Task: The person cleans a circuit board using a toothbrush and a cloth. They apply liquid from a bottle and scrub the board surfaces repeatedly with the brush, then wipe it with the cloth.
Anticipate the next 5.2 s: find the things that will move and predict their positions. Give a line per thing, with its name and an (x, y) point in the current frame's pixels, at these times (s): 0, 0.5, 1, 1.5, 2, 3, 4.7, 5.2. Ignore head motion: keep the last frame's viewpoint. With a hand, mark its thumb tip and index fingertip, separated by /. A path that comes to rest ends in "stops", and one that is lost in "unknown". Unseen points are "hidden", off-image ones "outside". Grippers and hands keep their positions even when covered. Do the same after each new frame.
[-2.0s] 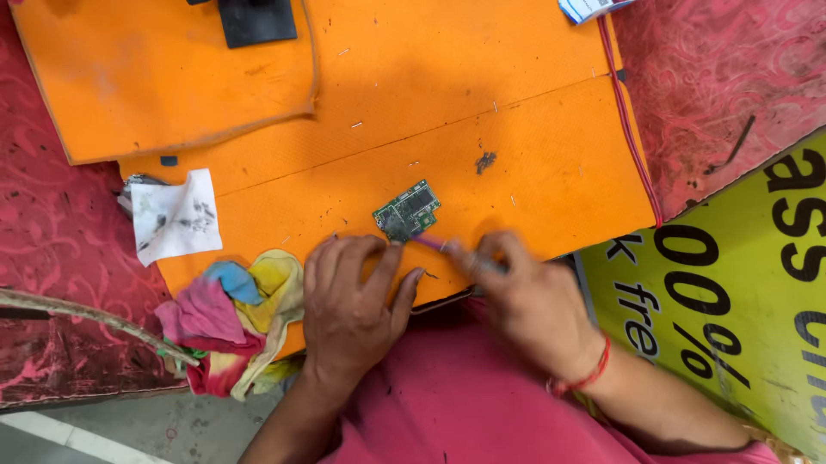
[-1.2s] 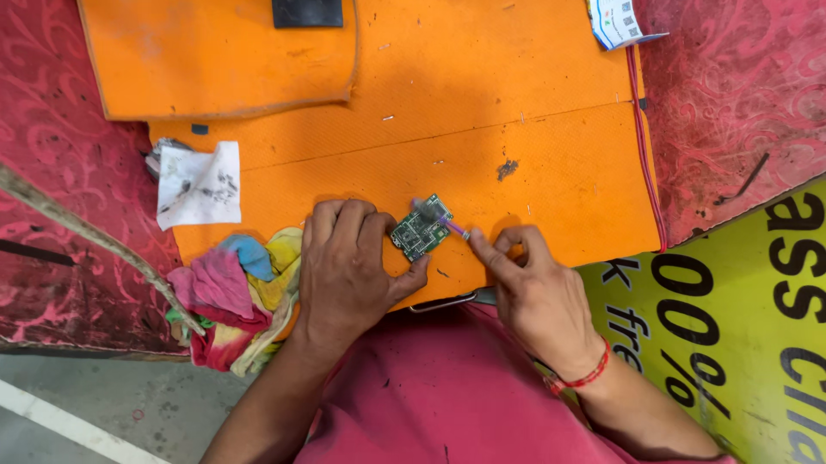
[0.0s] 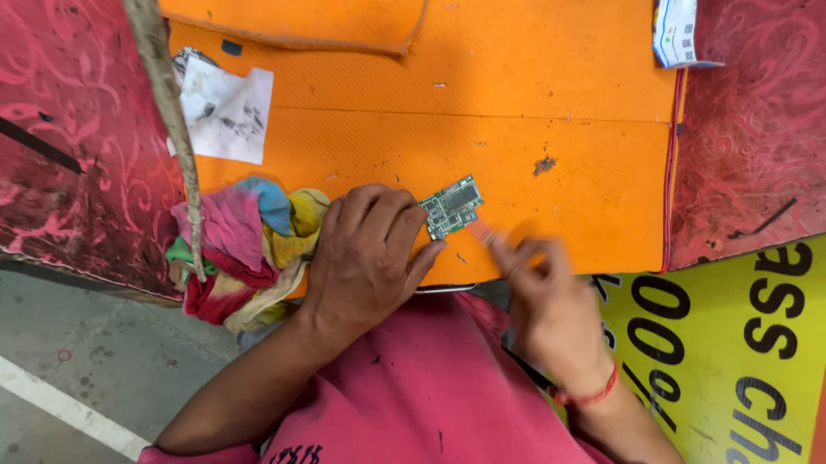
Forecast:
purple toothbrush: (492, 242) (476, 253) (485, 243) (498, 244) (499, 232) (477, 258) (491, 234) (482, 234)
left hand: (436, 251)/(419, 219) (435, 249)/(412, 229) (430, 248)/(405, 234) (435, 243)/(408, 238) (431, 250)/(408, 234) (430, 249)/(406, 239) outside unknown
right hand: (523, 285)/(495, 238) (509, 294)/(478, 251) (517, 286)/(488, 238) (535, 291)/(500, 241) (527, 272)/(500, 224) (514, 302)/(480, 256) (515, 278)/(496, 230) (498, 269)/(478, 228)

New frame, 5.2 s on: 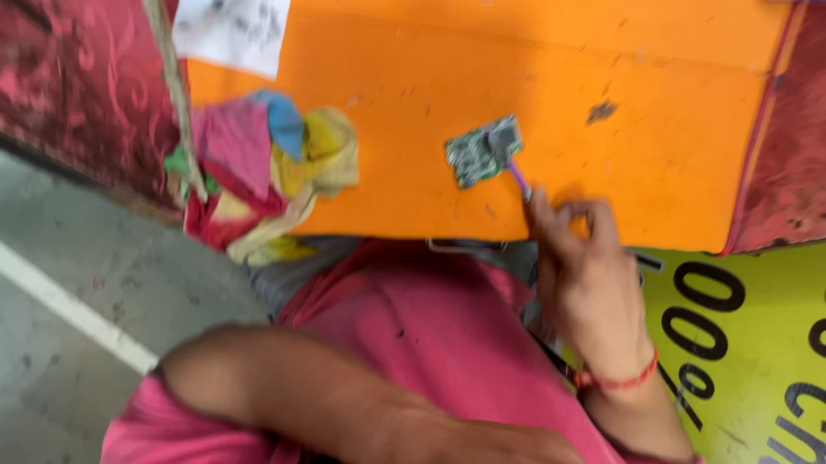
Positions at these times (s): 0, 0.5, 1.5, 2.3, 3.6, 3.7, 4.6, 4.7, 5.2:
small green circuit board: (483, 152) (483, 152) (502, 160) (498, 165) (495, 152) (493, 145) (487, 152) (493, 143) (490, 102)
purple toothbrush: (530, 198) (534, 204) (533, 191) (532, 192) (552, 180) (530, 217) (550, 155) (596, 106) (484, 14)
right hand: (545, 239)/(527, 191) (561, 246)/(545, 197) (578, 244)/(547, 183) (559, 258)/(525, 195) (565, 244)/(548, 182) (557, 268)/(536, 201) (576, 199)/(547, 147) (609, 143)/(600, 95) (489, 143)/(486, 86)

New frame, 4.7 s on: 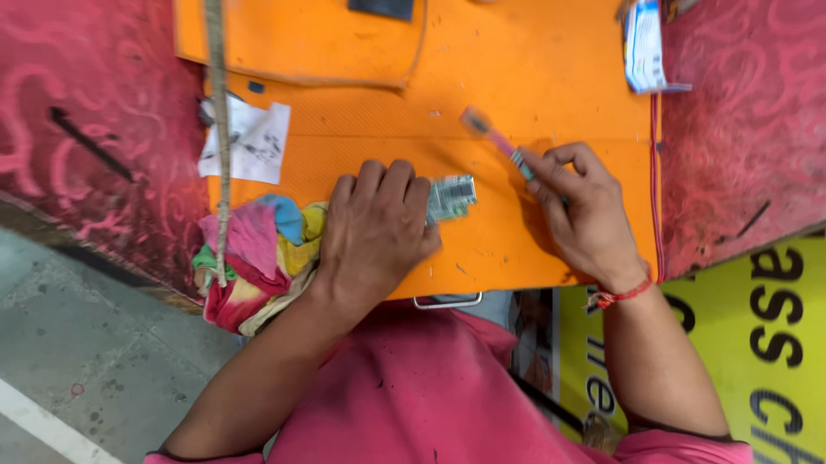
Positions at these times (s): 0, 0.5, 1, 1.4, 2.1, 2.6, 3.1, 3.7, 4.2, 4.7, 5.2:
small green circuit board: (447, 198) (436, 167) (454, 72) (443, 91) (440, 99) (437, 108) (435, 110) (436, 109) (437, 116) (437, 115) (439, 168)
purple toothbrush: (520, 161) (416, 110) (387, 43) (392, 76) (400, 116) (390, 104) (393, 107) (397, 118) (390, 110) (390, 110) (413, 159)
left hand: (426, 215)/(416, 193) (417, 122)/(419, 119) (394, 59)/(397, 39) (393, 84)/(394, 74) (392, 115)/(402, 103) (389, 122)/(402, 110) (390, 124)/(400, 118) (393, 123)/(403, 114) (395, 122)/(407, 110) (389, 126)/(401, 114) (396, 184)/(403, 160)
right hand: (539, 186)/(520, 153) (442, 198)/(431, 157) (467, 94)/(465, 19) (460, 111)/outside (461, 122)/outside (459, 123)/(442, 3) (459, 132)/(430, 22) (459, 133)/(425, 24) (461, 135)/(425, 26) (464, 136)/(424, 30) (458, 174)/(400, 77)

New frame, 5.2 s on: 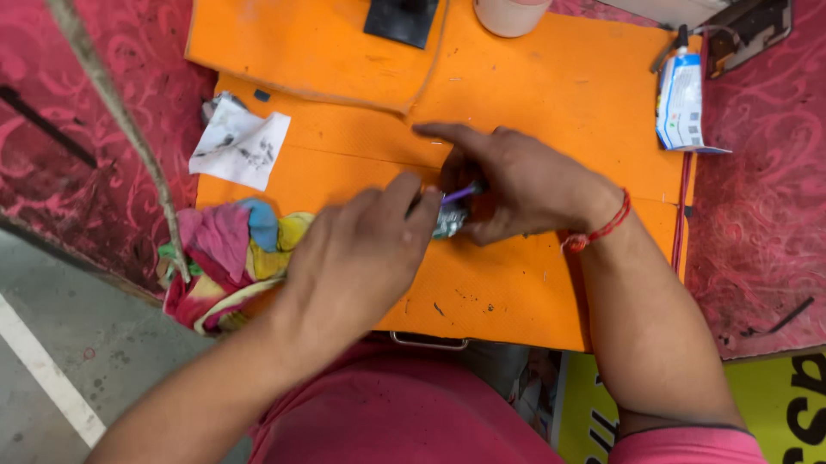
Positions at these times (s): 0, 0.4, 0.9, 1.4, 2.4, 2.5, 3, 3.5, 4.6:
small green circuit board: (450, 218) (427, 234) (433, 252) (427, 240) (429, 241) (426, 244) (429, 248) (424, 243) (424, 256)
purple toothbrush: (423, 205) (380, 283) (376, 272) (381, 281) (348, 262) (363, 282) (351, 268) (377, 284) (353, 271)
left hand: (402, 229)/(413, 204) (370, 315)/(384, 281) (370, 298)/(381, 267) (365, 297)/(377, 267) (347, 295)/(358, 263) (348, 296)/(356, 267) (354, 299)/(367, 269) (364, 311)/(379, 278) (354, 305)/(367, 271)
right hand: (469, 227)/(421, 123) (458, 254)/(402, 157) (463, 267)/(399, 176) (461, 254)/(400, 171) (457, 256)/(411, 179) (458, 256)/(416, 190) (464, 260)/(432, 223) (460, 257)/(427, 222) (456, 266)/(426, 232)

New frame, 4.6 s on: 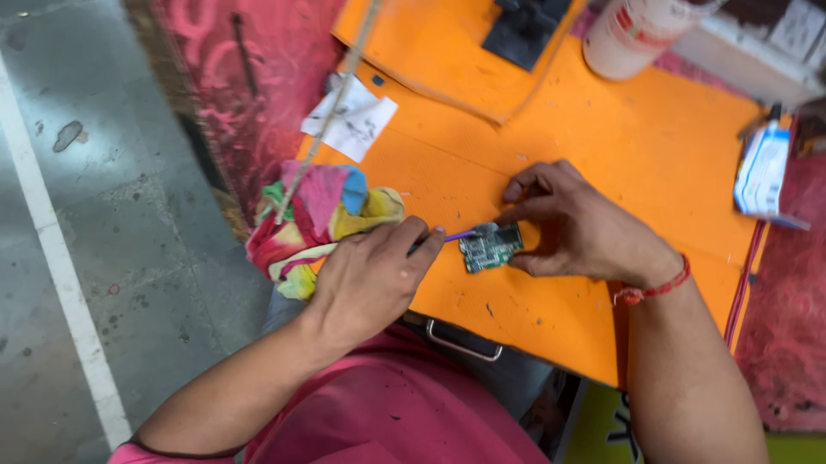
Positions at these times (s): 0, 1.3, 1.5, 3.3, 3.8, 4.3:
small green circuit board: (492, 247) (496, 250) (493, 250) (497, 223) (494, 238) (490, 253)
purple toothbrush: (427, 241) (455, 250) (444, 246) (448, 235) (406, 281) (453, 243)
left hand: (420, 270)/(440, 245) (452, 262)/(478, 240) (438, 267)/(465, 241) (419, 243)/(455, 223) (413, 275)/(428, 265) (426, 268)/(453, 238)
right hand: (519, 265)/(501, 226) (526, 270)/(512, 230) (522, 271)/(509, 228) (514, 287)/(504, 246) unknown

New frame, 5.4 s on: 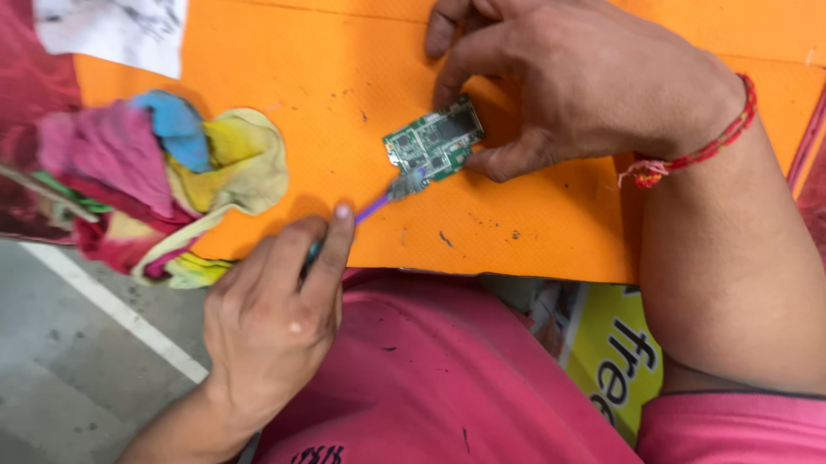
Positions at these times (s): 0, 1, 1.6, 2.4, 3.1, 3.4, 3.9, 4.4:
small green circuit board: (434, 142) (444, 123) (445, 132) (449, 130) (438, 147) (449, 122) (439, 126) (440, 131)
purple toothbrush: (334, 233) (377, 168) (369, 173) (347, 132) (339, 206) (363, 152) (344, 141) (322, 153)
left hand: (337, 245)/(361, 184) (353, 204)/(380, 136) (348, 208)/(379, 145) (326, 198)/(350, 137) (333, 225)/(362, 163) (350, 187)/(376, 134) (335, 179)/(355, 135) (329, 189)/(347, 152)
right hand: (491, 165)/(464, 102) (492, 145)/(468, 82) (501, 147)/(483, 90) (499, 154)/(476, 95) (501, 159)/(481, 100) (502, 145)/(481, 80) (499, 142)/(469, 83) (493, 150)/(471, 90)

